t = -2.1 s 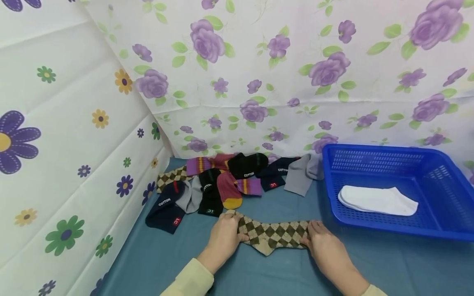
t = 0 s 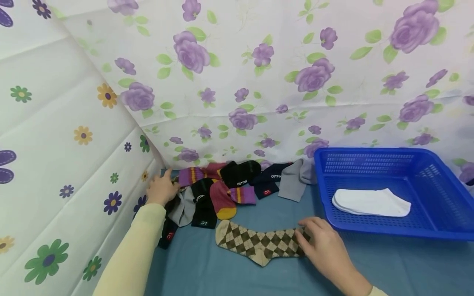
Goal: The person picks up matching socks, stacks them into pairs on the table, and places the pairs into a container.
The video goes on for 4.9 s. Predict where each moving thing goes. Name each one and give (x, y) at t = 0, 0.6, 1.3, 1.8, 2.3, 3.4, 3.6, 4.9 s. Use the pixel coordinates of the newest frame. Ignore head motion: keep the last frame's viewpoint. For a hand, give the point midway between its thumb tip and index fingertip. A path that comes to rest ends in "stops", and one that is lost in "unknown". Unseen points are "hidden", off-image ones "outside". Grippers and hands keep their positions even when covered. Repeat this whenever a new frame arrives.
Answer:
beige and brown argyle sock: (175, 180) (177, 181) (156, 163) (195, 180) (266, 211) (281, 211) (280, 211) (267, 239)
left hand: (174, 175) (176, 187) (151, 169) (197, 173) (258, 205) (271, 195) (267, 191) (216, 212)
right hand: (292, 227) (292, 229) (291, 230) (286, 229) (279, 220) (273, 211) (272, 213) (281, 229)

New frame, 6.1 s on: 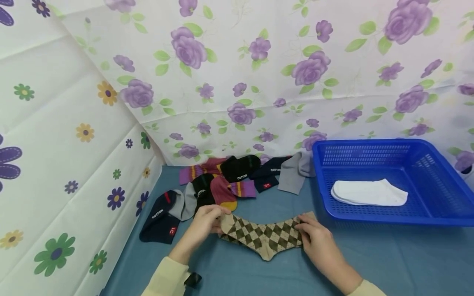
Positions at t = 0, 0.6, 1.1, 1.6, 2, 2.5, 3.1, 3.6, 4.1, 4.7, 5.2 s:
beige and brown argyle sock: (246, 243) (246, 243) (246, 243) (246, 243) (246, 243) (246, 243) (246, 243) (246, 243) (245, 251) (248, 253) (247, 256)
left hand: (225, 210) (220, 209) (223, 217) (224, 219) (223, 213) (228, 220) (221, 216) (218, 225) (221, 225) (225, 221) (226, 213)

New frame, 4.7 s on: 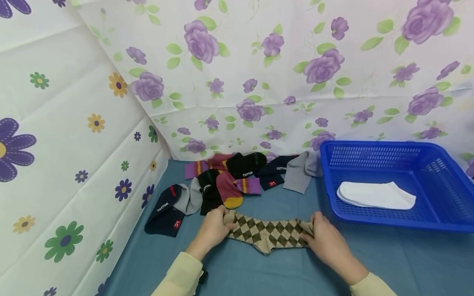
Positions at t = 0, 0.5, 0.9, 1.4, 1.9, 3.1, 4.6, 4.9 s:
beige and brown argyle sock: (266, 248) (267, 245) (279, 219) (301, 199) (339, 181) (382, 192) stops
beige and brown argyle sock: (268, 233) (269, 231) (280, 212) (303, 194) (340, 176) (383, 188) stops
left hand: (230, 218) (232, 210) (233, 203) (249, 186) (281, 172) (340, 175) (350, 193) (351, 192)
right hand: (301, 228) (302, 224) (315, 204) (346, 182) (385, 163) (418, 179) unknown

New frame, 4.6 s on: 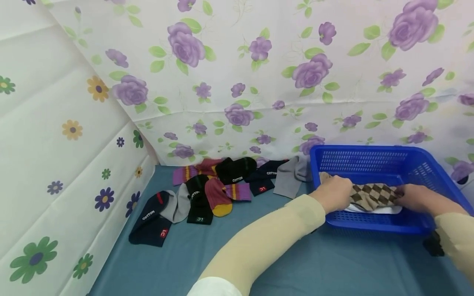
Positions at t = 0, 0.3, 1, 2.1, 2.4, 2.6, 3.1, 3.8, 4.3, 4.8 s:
gray sock: (290, 175) (290, 175) (290, 175) (290, 175) (290, 175) (290, 175) (293, 185) (272, 226) (272, 236) (273, 224)
left hand: (339, 198) (341, 198) (290, 170) (250, 214) (250, 219) (253, 223) (253, 225) (265, 213) (271, 220) (260, 227)

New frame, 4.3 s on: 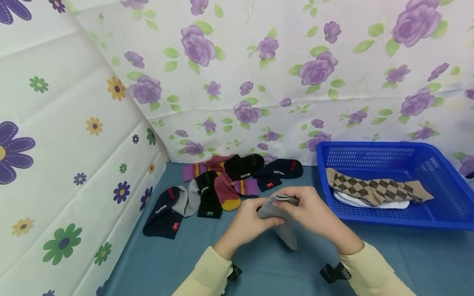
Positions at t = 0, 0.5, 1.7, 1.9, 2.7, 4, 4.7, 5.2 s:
gray sock: (281, 220) (282, 209) (278, 224) (277, 230) stops
gray sock: (189, 199) (189, 199) (189, 199) (189, 199) (189, 199) (189, 199) (189, 199) (195, 187)
left hand: (278, 213) (268, 220) (237, 217) (240, 226) (248, 221) (248, 224) (200, 194) (197, 194)
right hand: (268, 201) (283, 187) (298, 226) (299, 235) (292, 235) (298, 229) (292, 218) (293, 217)

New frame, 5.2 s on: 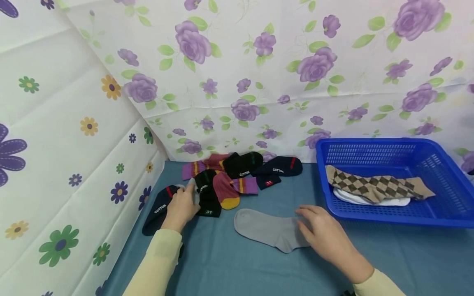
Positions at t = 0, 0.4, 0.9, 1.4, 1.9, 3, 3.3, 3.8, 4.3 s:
gray sock: (192, 187) (191, 189) (184, 183) (191, 173) (246, 189) (286, 192) (284, 198) (282, 205) (279, 194)
left hand: (196, 193) (192, 194) (187, 187) (193, 173) (245, 185) (275, 200) (275, 190) (285, 190) (284, 196)
right hand: (292, 215) (291, 219) (292, 219) (291, 212) (279, 205) (291, 193) (287, 193) (273, 199) (283, 183)

